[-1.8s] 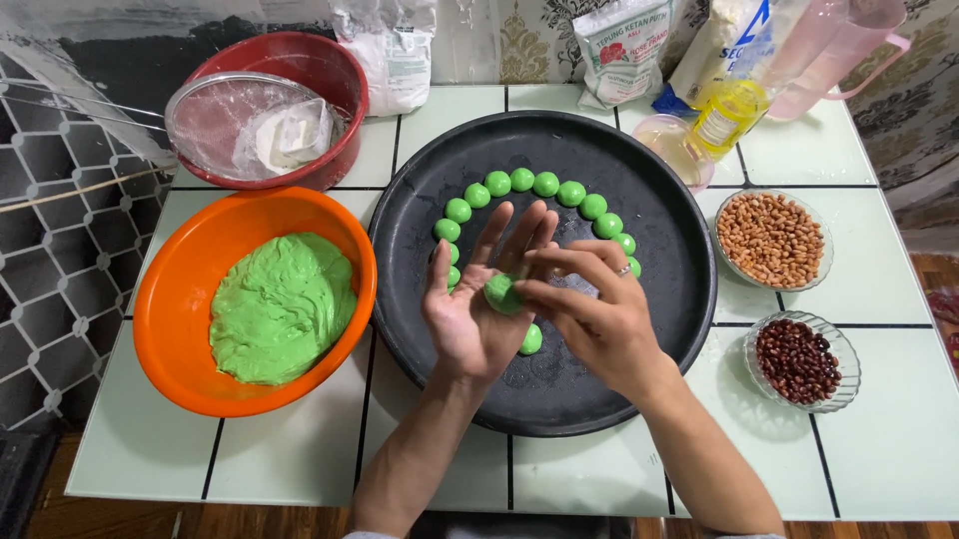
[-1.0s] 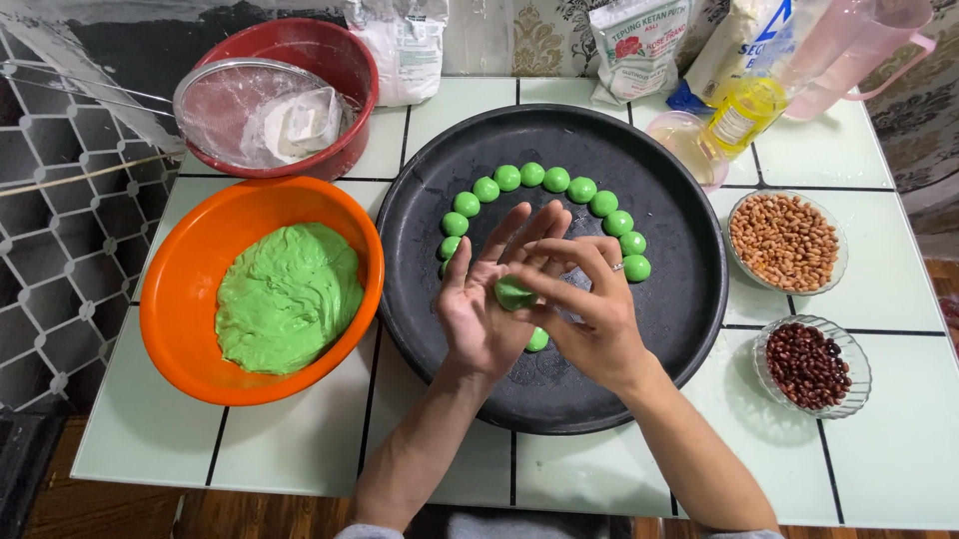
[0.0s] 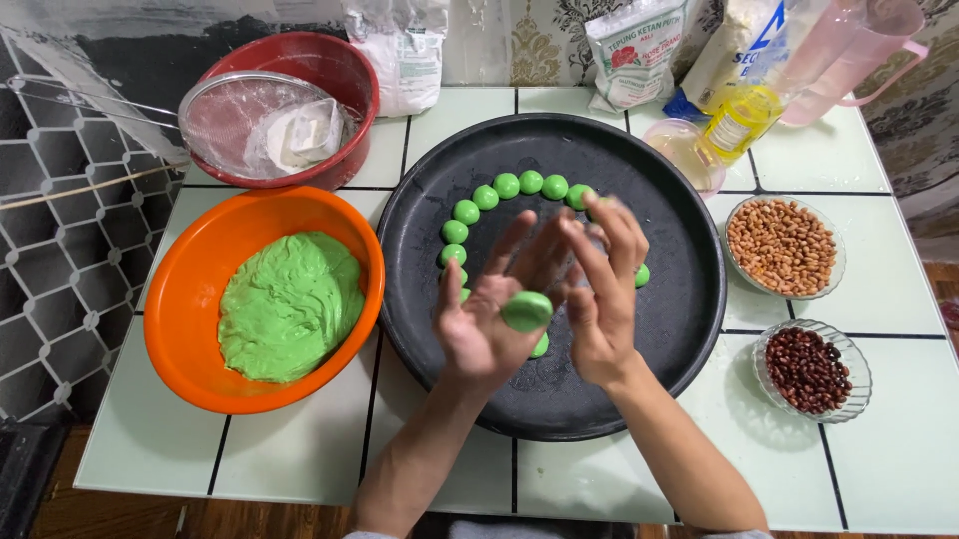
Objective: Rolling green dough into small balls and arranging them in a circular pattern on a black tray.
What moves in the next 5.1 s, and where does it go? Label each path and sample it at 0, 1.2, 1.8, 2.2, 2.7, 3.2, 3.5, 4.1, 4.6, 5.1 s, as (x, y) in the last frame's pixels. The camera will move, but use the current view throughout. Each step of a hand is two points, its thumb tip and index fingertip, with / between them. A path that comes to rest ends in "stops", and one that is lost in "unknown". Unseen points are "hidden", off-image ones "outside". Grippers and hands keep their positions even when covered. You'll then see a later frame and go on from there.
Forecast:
green dough ball: (526, 311) hidden (524, 299) (517, 298) (505, 311) (527, 312) (540, 313) (567, 315) hidden hidden
left hand: (448, 255)/(528, 210) (442, 320)/(505, 242) (434, 241)/(522, 187) (418, 247)/(513, 182) (437, 270)/(503, 180) (560, 237)/(586, 217) (437, 255)/(502, 175) (582, 374)/(604, 233) (623, 407)/(624, 245) (619, 338)/(621, 198)
right hand: (571, 295)/(558, 219) (485, 330)/(516, 213) (487, 322)/(513, 220) (481, 336)/(525, 232) (458, 397)/(492, 284) (452, 368)/(473, 270) (466, 385)/(487, 288) (621, 238)/(599, 177) (605, 236)/(573, 185) (640, 253)/(589, 189)

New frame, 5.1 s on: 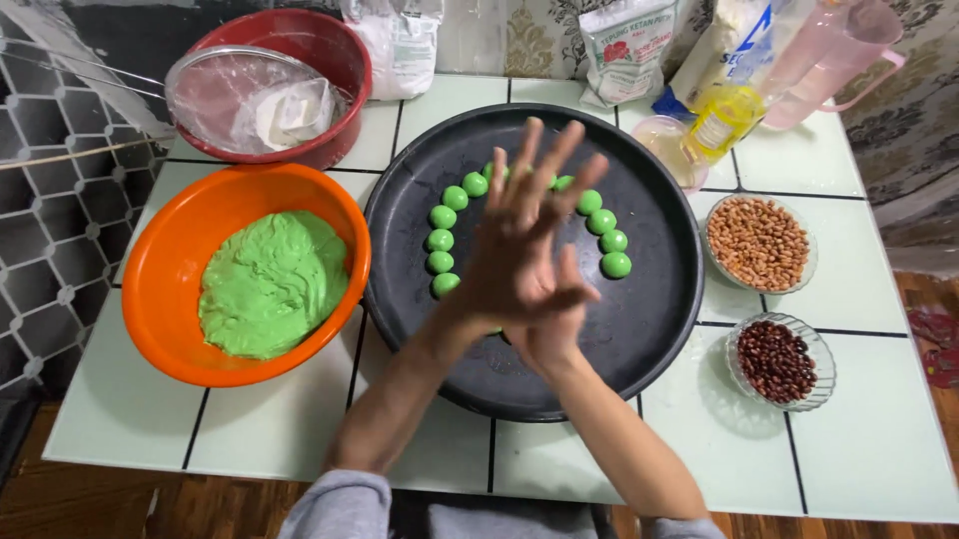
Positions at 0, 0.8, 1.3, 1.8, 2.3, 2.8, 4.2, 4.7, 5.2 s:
green dough ball: hidden hidden (549, 281) (565, 271) (573, 260) (568, 268) hidden (535, 251) (540, 256)
left hand: (597, 311)/(605, 175) (600, 337)/(612, 199) (598, 322)/(604, 200) (605, 342)/(615, 214) (608, 330)/(624, 195) (622, 358)/(647, 214) (597, 318)/(602, 162) (599, 291)/(600, 151) (584, 305)/(582, 173)
right hand: (622, 233)/(575, 171) (565, 273)/(532, 207) (630, 233)/(576, 178) (650, 215)/(604, 155) (653, 203)/(622, 143) (636, 204)/(599, 152) (604, 208)/(583, 158) (598, 242)/(563, 187) (643, 206)/(618, 142)

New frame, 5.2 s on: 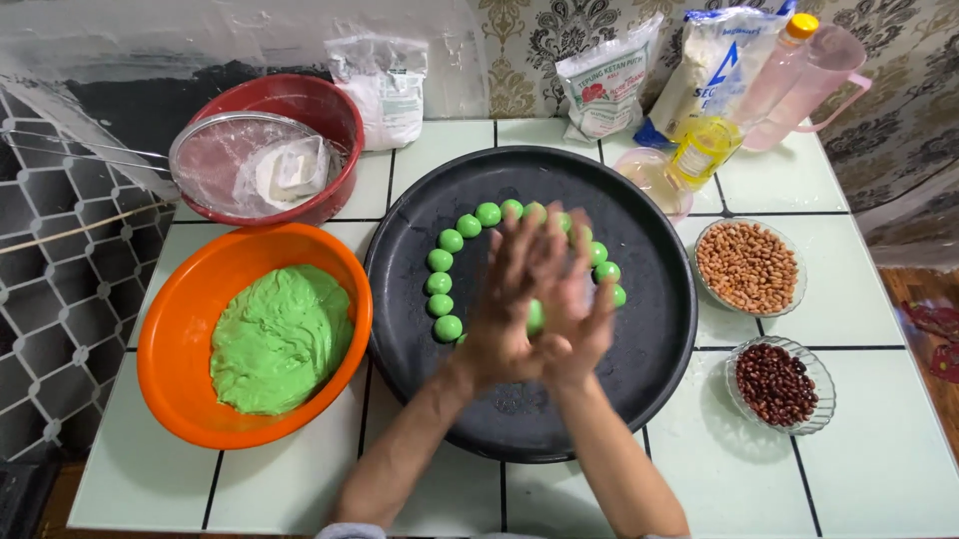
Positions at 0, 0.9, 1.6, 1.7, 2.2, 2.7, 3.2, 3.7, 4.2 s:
green dough ball: (533, 316) (548, 329) (492, 335) (494, 333) (504, 322) (515, 312) (482, 325) hidden hidden
left hand: (576, 367)/(565, 241) (508, 372)/(546, 239) (386, 286)/(462, 213) (402, 282)/(484, 223) (489, 274)/(547, 251) (419, 271)/(503, 227) (393, 253)/(472, 197) (421, 238)/(493, 189) (530, 264)/(560, 216)
right hand: (627, 261)/(599, 200) (648, 292)/(639, 197) (435, 386)/(439, 301) (429, 386)/(431, 303) (467, 340)/(494, 238) (466, 316)/(481, 237) (441, 346)/(456, 256) (432, 331)/(447, 247) (456, 307)/(478, 222)

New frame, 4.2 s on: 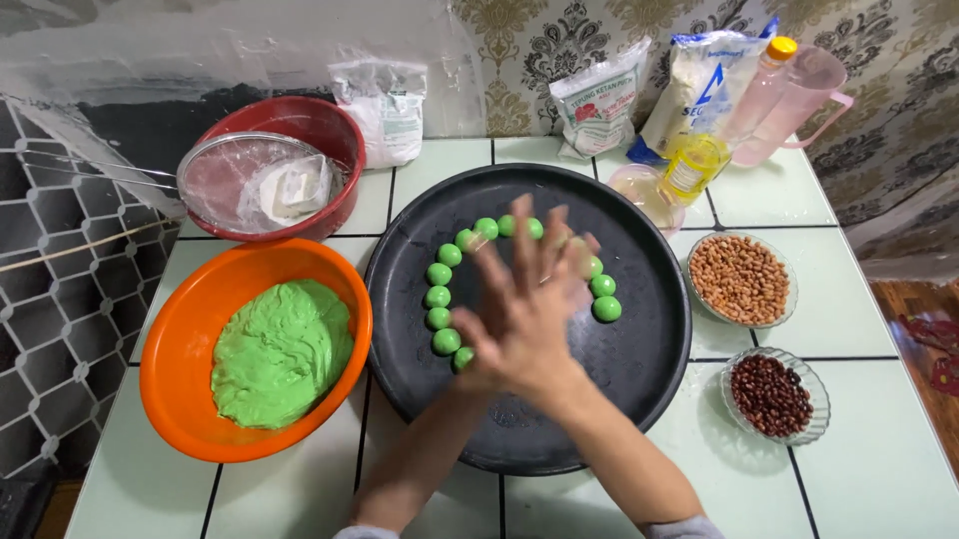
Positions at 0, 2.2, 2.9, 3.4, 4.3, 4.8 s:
left hand: (525, 276)/(554, 229) (477, 294)/(503, 276) (503, 312)/(517, 213) (608, 418)/(620, 301) (613, 444)/(628, 320) (584, 407)/(579, 291)
right hand: (453, 317)/(475, 234) (461, 290)/(494, 207) (545, 291)/(558, 227) (617, 261)/(572, 215) (618, 257)/(568, 220) (597, 345)/(551, 269)

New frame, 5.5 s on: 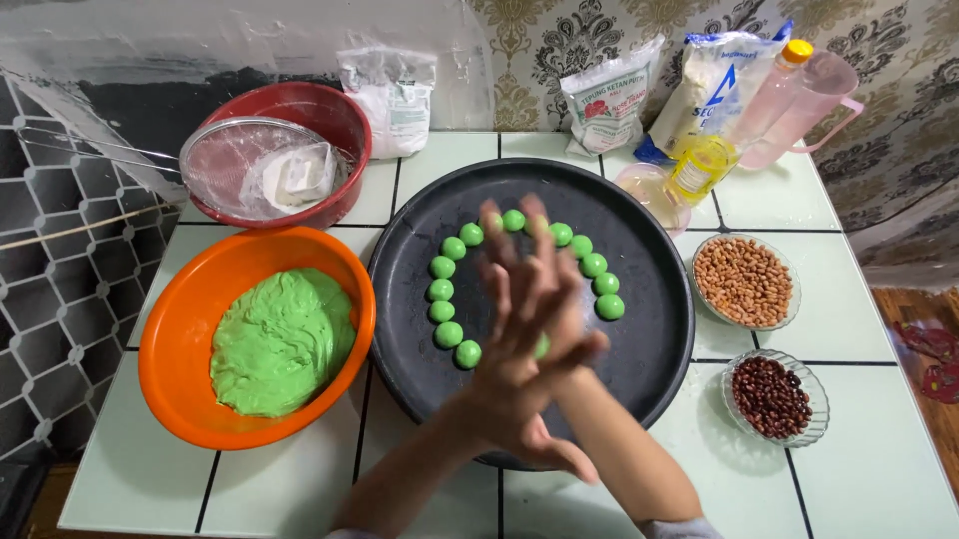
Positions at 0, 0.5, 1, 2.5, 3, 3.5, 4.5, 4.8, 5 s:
green dough ball: (541, 346) (515, 321) (518, 322) (510, 339) (510, 324) (511, 312) (481, 309) (480, 310) (492, 318)
left hand: (586, 488)/(601, 333) (572, 421)/(572, 294) (548, 372)/(547, 257) (494, 317)/(517, 241) (446, 286)/(518, 228) (420, 263)/(511, 218) (426, 257)/(491, 233) (427, 258)/(487, 236) (438, 260)/(506, 239)
right hand: (577, 266)/(549, 213) (564, 272)/(533, 233) (557, 304)/(527, 256) (501, 365)/(507, 266) (448, 327)/(475, 232) (465, 309)/(488, 227) (553, 254)/(561, 250) (542, 303)/(539, 295) (523, 313)/(528, 305)

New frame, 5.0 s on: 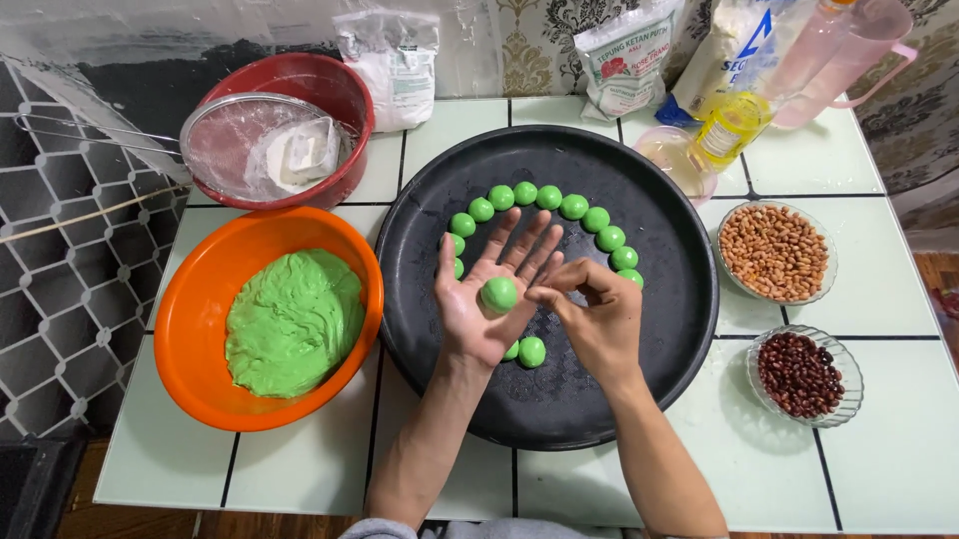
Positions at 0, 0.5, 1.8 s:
left hand: (440, 235)/(512, 211) (464, 235)/(539, 215) (445, 235)/(505, 201)
right hand: (531, 289)/(536, 281) (520, 280)/(515, 282) (538, 264)/(543, 212)

